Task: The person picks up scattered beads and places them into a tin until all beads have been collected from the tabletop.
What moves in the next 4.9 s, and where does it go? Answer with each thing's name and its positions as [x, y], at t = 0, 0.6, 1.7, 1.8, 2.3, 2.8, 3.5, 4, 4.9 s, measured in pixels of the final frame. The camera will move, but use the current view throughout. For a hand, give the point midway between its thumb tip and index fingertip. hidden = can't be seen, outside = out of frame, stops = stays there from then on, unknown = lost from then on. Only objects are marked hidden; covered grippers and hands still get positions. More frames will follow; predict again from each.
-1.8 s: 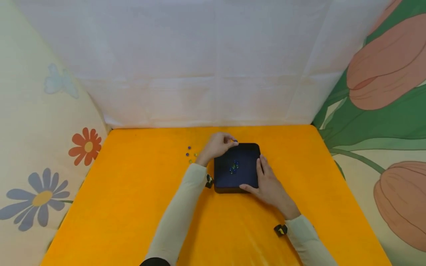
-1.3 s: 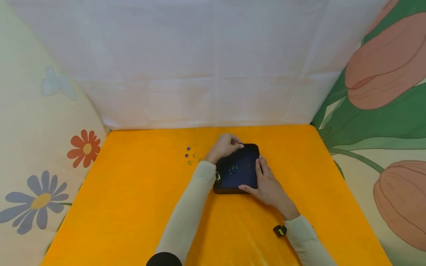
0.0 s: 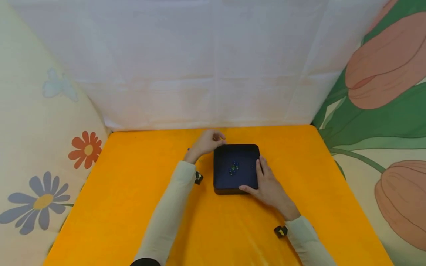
blue glass bead: hidden hidden [189, 149] [189, 150] [189, 150] [190, 149] [194, 143] [206, 141] [229, 140]
left hand: [219, 141] [194, 143] [184, 149] [184, 150] [183, 150] [184, 149] [188, 144] [200, 142] [224, 142]

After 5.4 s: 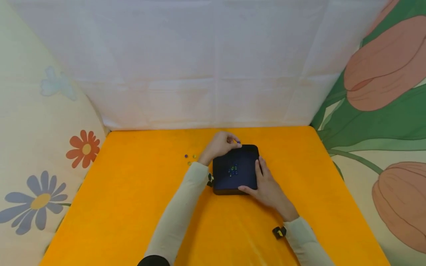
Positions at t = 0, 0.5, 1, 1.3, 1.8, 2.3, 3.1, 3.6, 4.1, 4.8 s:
left hand: [233, 144] [239, 148] [239, 149] [239, 147] [232, 147] [218, 147] [187, 152] [178, 157] stops

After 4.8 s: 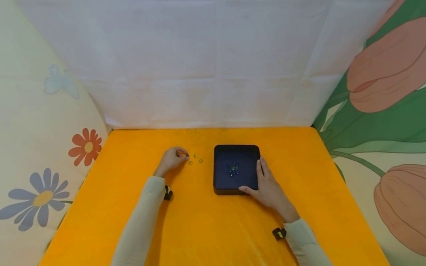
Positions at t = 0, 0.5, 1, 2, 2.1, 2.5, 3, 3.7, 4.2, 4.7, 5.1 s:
blue glass bead: [187, 156] [187, 155] [186, 155] [194, 147] [197, 145] [206, 141] [219, 140] [234, 143] [241, 145] [243, 146] hidden
left hand: [181, 156] [181, 156] [180, 156] [189, 148] [191, 146] [200, 143] [213, 142] [228, 145] [235, 147] stops

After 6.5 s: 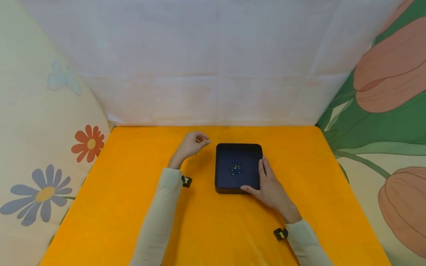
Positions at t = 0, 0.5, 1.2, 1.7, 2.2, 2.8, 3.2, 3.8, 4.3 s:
clear green glass bead: [192, 161] [192, 161] [192, 161] [192, 161] [193, 161] [194, 158] [200, 154] [220, 149] [235, 149]
left hand: [203, 140] [189, 156] [186, 161] [186, 161] [186, 161] [188, 159] [195, 155] [215, 151] [229, 150]

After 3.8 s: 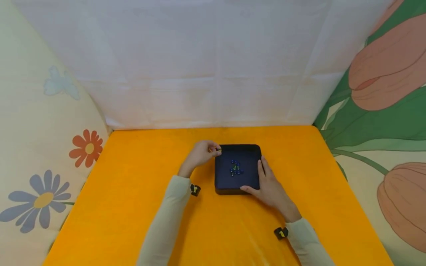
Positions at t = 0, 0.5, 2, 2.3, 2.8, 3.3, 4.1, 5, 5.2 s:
clear green glass bead: [219, 150] [234, 149] [240, 163] stops
clear green glass bead: [196, 156] [196, 156] [196, 156] [196, 156] [196, 156] [196, 156] [195, 154] [209, 146] [216, 145]
left hand: [214, 152] [228, 151] [209, 146] [199, 148] [190, 153] [190, 156] [189, 153] [204, 146] [209, 145]

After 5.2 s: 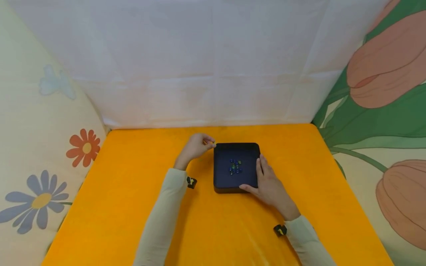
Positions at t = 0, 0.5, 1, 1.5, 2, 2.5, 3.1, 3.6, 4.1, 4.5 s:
clear green glass bead: [215, 144] [230, 145] [242, 145] [245, 145] [243, 158] [243, 158] [243, 158] hidden hidden hidden
left hand: [208, 144] [225, 146] [236, 146] [239, 147] [238, 146] [236, 144] [207, 153] [196, 160] stops

